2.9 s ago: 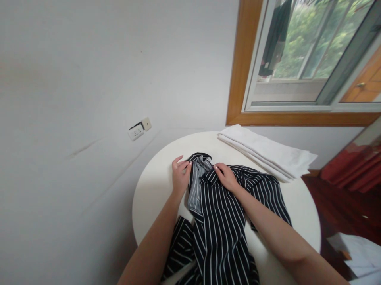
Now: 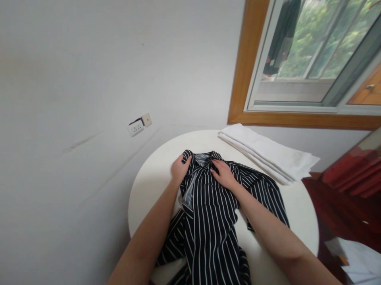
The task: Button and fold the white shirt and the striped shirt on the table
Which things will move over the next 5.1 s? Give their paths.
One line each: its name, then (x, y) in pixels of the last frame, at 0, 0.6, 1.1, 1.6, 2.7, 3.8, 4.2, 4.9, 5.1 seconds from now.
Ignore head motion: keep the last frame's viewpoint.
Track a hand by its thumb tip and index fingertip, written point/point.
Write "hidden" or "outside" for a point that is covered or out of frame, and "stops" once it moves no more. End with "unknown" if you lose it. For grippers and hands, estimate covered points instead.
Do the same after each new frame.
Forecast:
black and white striped shirt: (213, 219) (212, 216) (211, 213) (212, 219) (208, 219) (213, 230) (213, 232) (212, 223) (211, 223)
right hand: (212, 170)/(209, 162) (203, 178)/(202, 165) (209, 173)/(207, 165) (213, 173)/(210, 165) (214, 176)/(213, 167) (223, 200)/(220, 185) (223, 168)/(221, 167) (221, 161)/(217, 158) (221, 163)/(216, 157)

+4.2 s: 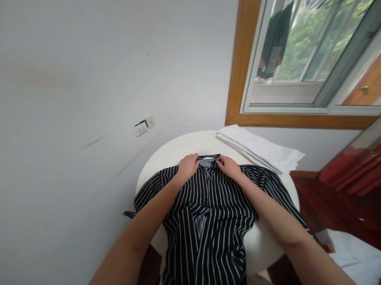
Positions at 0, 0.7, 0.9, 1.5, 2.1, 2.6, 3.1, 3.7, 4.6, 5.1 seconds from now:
black and white striped shirt: (208, 218) (207, 211) (207, 211) (207, 211) (207, 208) (207, 210) (207, 212) (206, 215) (210, 222) (211, 213)
left hand: (198, 162)/(199, 160) (196, 155)/(198, 155) (197, 156)/(198, 152) (191, 157)/(188, 159) (190, 150)/(189, 147) (199, 157)/(202, 157) (199, 152)/(198, 150) (203, 173)/(201, 166) (203, 169)/(205, 169) (202, 173)/(206, 173)
right hand: (218, 163)/(217, 162) (216, 157)/(213, 155) (216, 159)/(213, 154) (223, 157)/(223, 157) (223, 155)/(222, 151) (214, 159)/(211, 159) (213, 151)/(211, 150) (210, 181)/(211, 171) (214, 171)/(210, 169) (212, 174)/(209, 172)

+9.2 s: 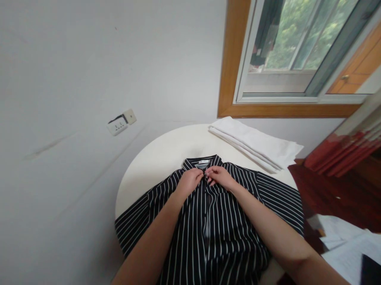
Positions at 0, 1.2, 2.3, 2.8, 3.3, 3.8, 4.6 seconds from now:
left hand: (202, 175)/(203, 179) (201, 174)/(201, 176) (201, 174)/(202, 174) (200, 175)/(201, 173) (198, 173)/(200, 166) (195, 175)/(201, 166) (196, 174)/(198, 173)

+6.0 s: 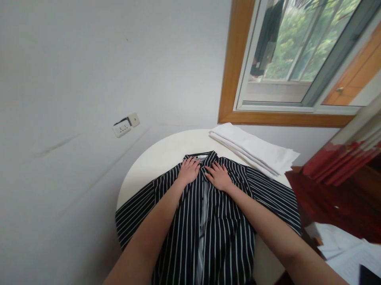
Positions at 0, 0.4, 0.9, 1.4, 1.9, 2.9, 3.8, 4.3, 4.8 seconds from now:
left hand: (199, 166)/(200, 161) (198, 160)/(198, 156) (194, 173)/(197, 174) (199, 175)/(198, 175) (200, 175)/(198, 176) (200, 174)/(199, 178) (198, 173)/(200, 177) (199, 175)/(199, 175) (200, 176)/(199, 176)
right hand: (206, 174)/(206, 167) (206, 167)/(204, 161) (208, 165)/(205, 163) (206, 177)/(206, 176) (208, 172)/(206, 174) (207, 175)/(202, 174) (206, 176)/(200, 174) (203, 173)/(202, 175) (205, 175)/(202, 174)

